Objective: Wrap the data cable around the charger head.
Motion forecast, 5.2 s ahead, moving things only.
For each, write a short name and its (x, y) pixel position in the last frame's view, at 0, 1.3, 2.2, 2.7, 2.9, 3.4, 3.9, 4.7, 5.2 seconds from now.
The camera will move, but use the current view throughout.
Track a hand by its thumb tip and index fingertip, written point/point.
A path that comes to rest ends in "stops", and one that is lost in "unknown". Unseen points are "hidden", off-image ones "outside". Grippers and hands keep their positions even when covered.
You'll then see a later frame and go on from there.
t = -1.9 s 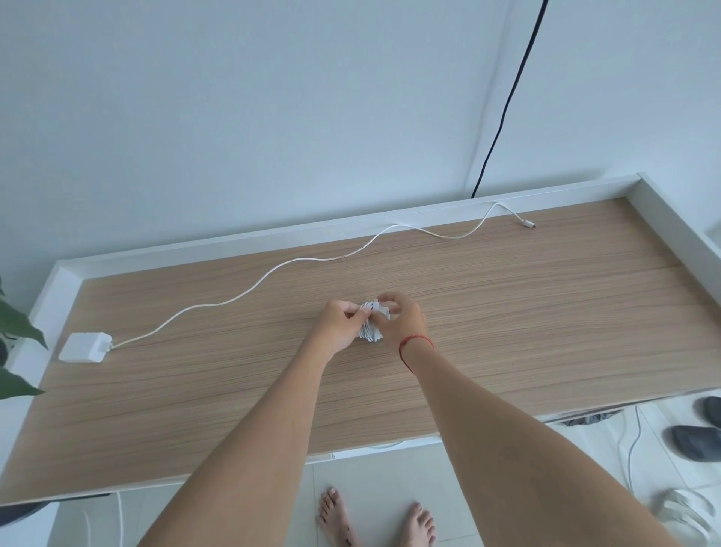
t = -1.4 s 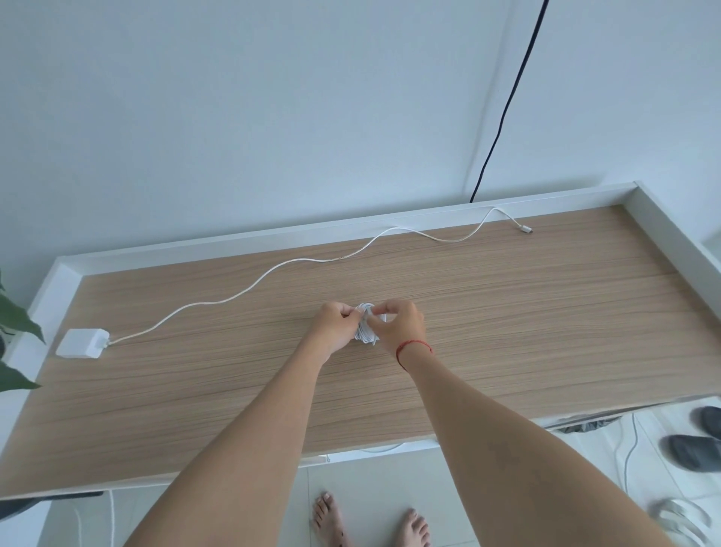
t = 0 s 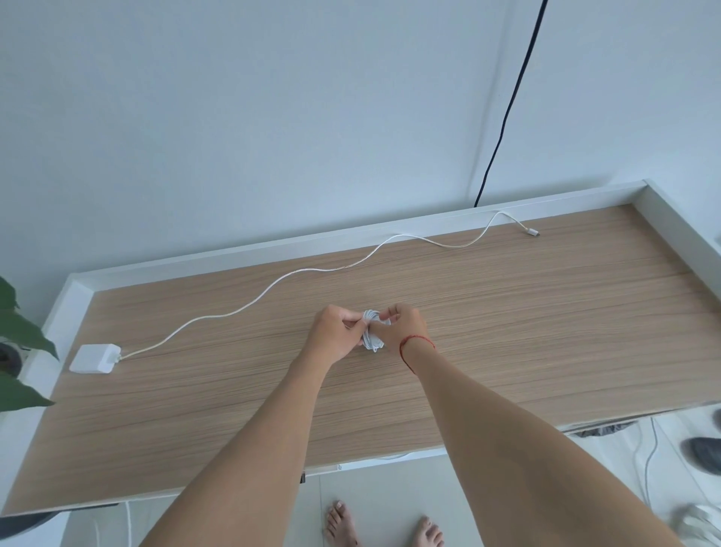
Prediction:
left hand: (364, 323)/(364, 319) (353, 306)/(350, 302) (348, 322)/(357, 312) (361, 323)/(364, 318) (366, 323)/(368, 320) (358, 312)/(363, 314) (364, 316)/(365, 323) (372, 325)/(362, 305) (355, 329)/(357, 329)
right hand: (366, 323)/(378, 320) (367, 317)/(374, 308) (360, 315)/(363, 307) (359, 317)/(364, 306) (365, 313)/(362, 308) (374, 312)/(363, 308) (375, 311)/(367, 307) (382, 313)/(374, 309) (355, 309)/(370, 314)

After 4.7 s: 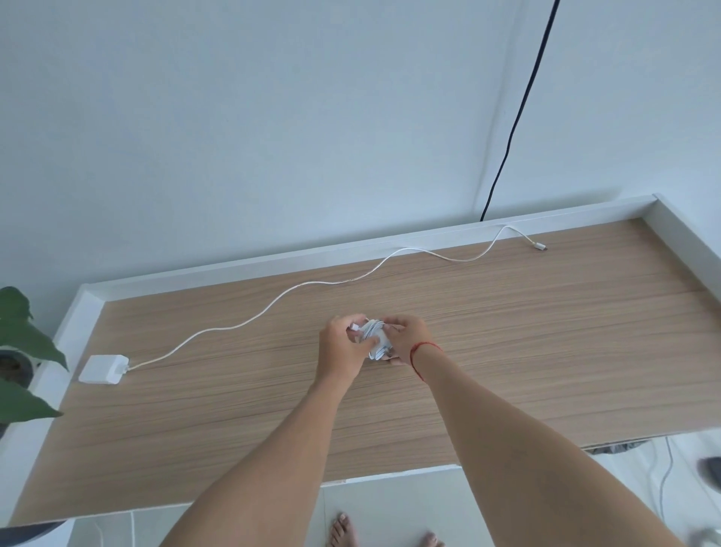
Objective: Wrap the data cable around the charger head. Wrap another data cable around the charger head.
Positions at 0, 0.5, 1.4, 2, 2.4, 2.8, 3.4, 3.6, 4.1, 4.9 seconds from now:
white charger with coiled cable: (375, 339) (369, 343) (366, 344) (365, 343) (363, 346) (357, 352) (361, 352) (391, 340) (593, 338) (663, 338)
left hand: (377, 340)/(367, 319) (360, 344)/(362, 343) (356, 328)/(355, 341) (347, 345)/(349, 343) (347, 348)/(349, 342) (333, 342)/(335, 335) (357, 350)/(361, 349) (385, 339)/(388, 334) (577, 335)/(569, 324) (647, 337)/(631, 321)
right hand: (388, 328)/(379, 323) (360, 323)/(376, 329) (355, 321)/(372, 328) (359, 322)/(374, 327) (357, 324)/(375, 334) (355, 328)/(356, 337) (366, 330)/(363, 340) (395, 316)/(392, 326) (586, 312)/(584, 325) (669, 325)/(647, 331)

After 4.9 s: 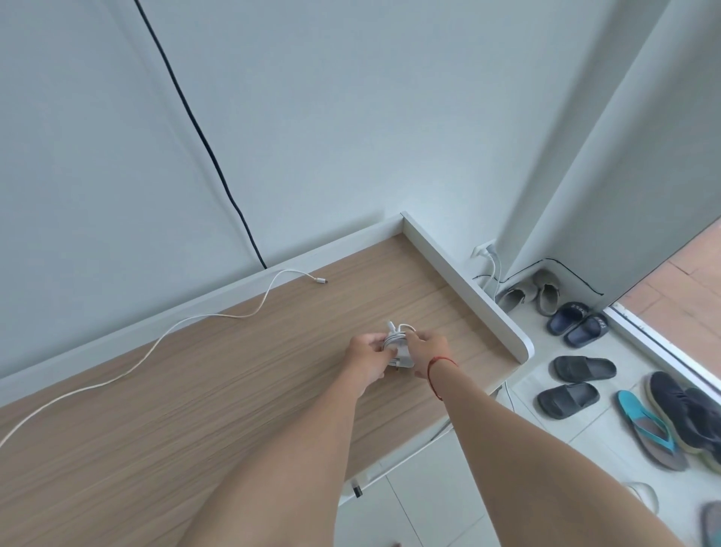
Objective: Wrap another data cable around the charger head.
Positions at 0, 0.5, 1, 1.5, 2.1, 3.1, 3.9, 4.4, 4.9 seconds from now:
left hand: (394, 348)/(389, 334) (349, 331)/(339, 326) (39, 376)/(38, 370) outside outside outside outside outside unknown
right hand: (409, 331)/(402, 339) (392, 317)/(402, 317) (89, 342)/(119, 327) outside outside outside outside outside outside

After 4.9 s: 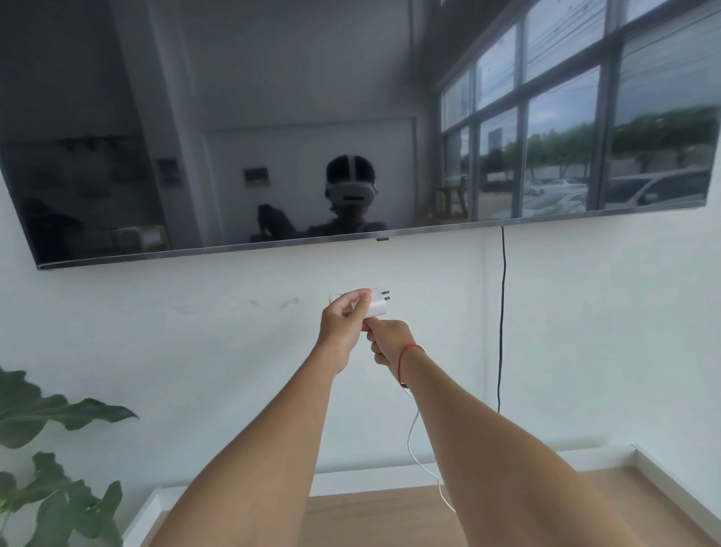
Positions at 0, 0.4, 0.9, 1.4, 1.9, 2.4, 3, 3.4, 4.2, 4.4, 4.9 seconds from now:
white charger with long data cable: (373, 303) (365, 293) (368, 296) (376, 296) (375, 265) (358, 266) (308, 259) (294, 271) (301, 254) (303, 226) (297, 238)
left hand: (369, 293)/(373, 291) (362, 287)/(368, 281) (356, 285)/(372, 286) (380, 282)/(388, 285) (376, 252)/(381, 254) (360, 253)/(364, 259) (327, 252)/(333, 253) (309, 258)/(319, 263) (315, 240)/(328, 249) (308, 216)/(321, 222) (312, 226)/(322, 232)
right hand: (367, 325)/(363, 334) (363, 312)/(358, 327) (378, 281)/(377, 295) (374, 244)/(373, 263) (389, 276)/(385, 277) (362, 290)/(357, 292) (331, 259)/(330, 282) (314, 244)/(315, 267) (321, 216)/(332, 240) (337, 222)/(334, 245) (325, 251)/(319, 278)

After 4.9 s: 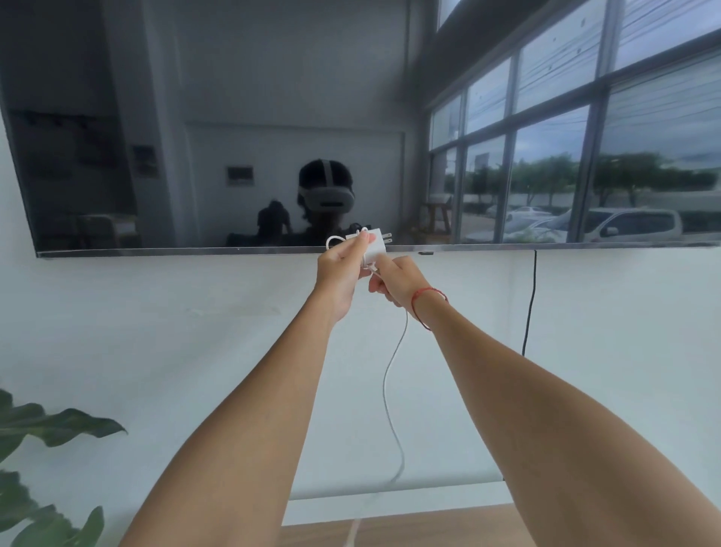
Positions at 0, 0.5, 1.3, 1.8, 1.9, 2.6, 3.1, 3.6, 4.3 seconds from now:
white charger with long data cable: (372, 247) (381, 246) (388, 268) (394, 264) (397, 257) (388, 250) (374, 274) (393, 268) (404, 256)
left hand: (369, 235)/(376, 242) (382, 236)/(392, 244) (393, 242)/(401, 262) (397, 248)/(401, 264) (397, 242)/(402, 258) (382, 234)/(393, 244) (376, 253)/(374, 265) (400, 248)/(404, 258) (404, 241)/(409, 252)
right hand: (379, 262)/(373, 290) (389, 259)/(387, 286) (396, 224)/(393, 252) (408, 227)/(406, 243) (410, 227)/(408, 243) (389, 275)/(375, 288) (385, 241)/(379, 267) (397, 228)/(405, 252) (415, 251)/(414, 273)

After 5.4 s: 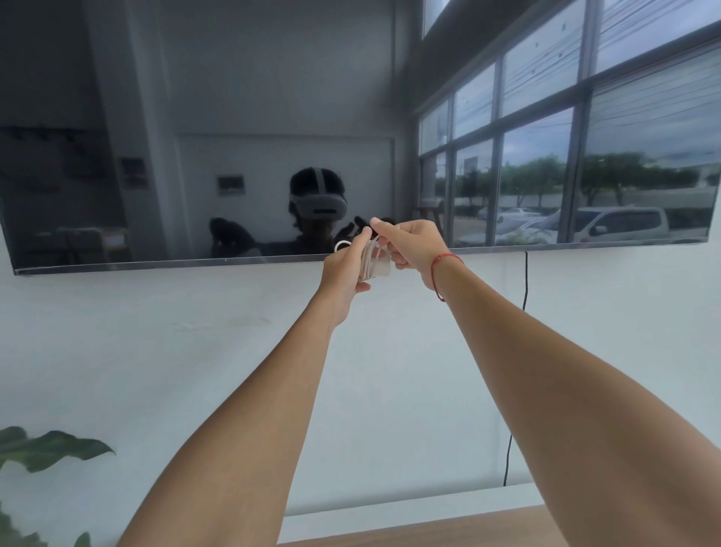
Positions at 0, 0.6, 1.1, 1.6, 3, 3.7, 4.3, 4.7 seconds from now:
white charger with long data cable: (375, 261) (389, 262) (390, 255) (400, 290) outside outside outside outside
left hand: (372, 228)/(380, 248) (394, 243)/(400, 250) (386, 236)/(392, 255) (393, 274)/(403, 285) outside outside outside outside
right hand: (372, 221)/(379, 248) (385, 216)/(397, 240) (395, 224)/(398, 237) (405, 290)/(404, 277) outside outside outside outside

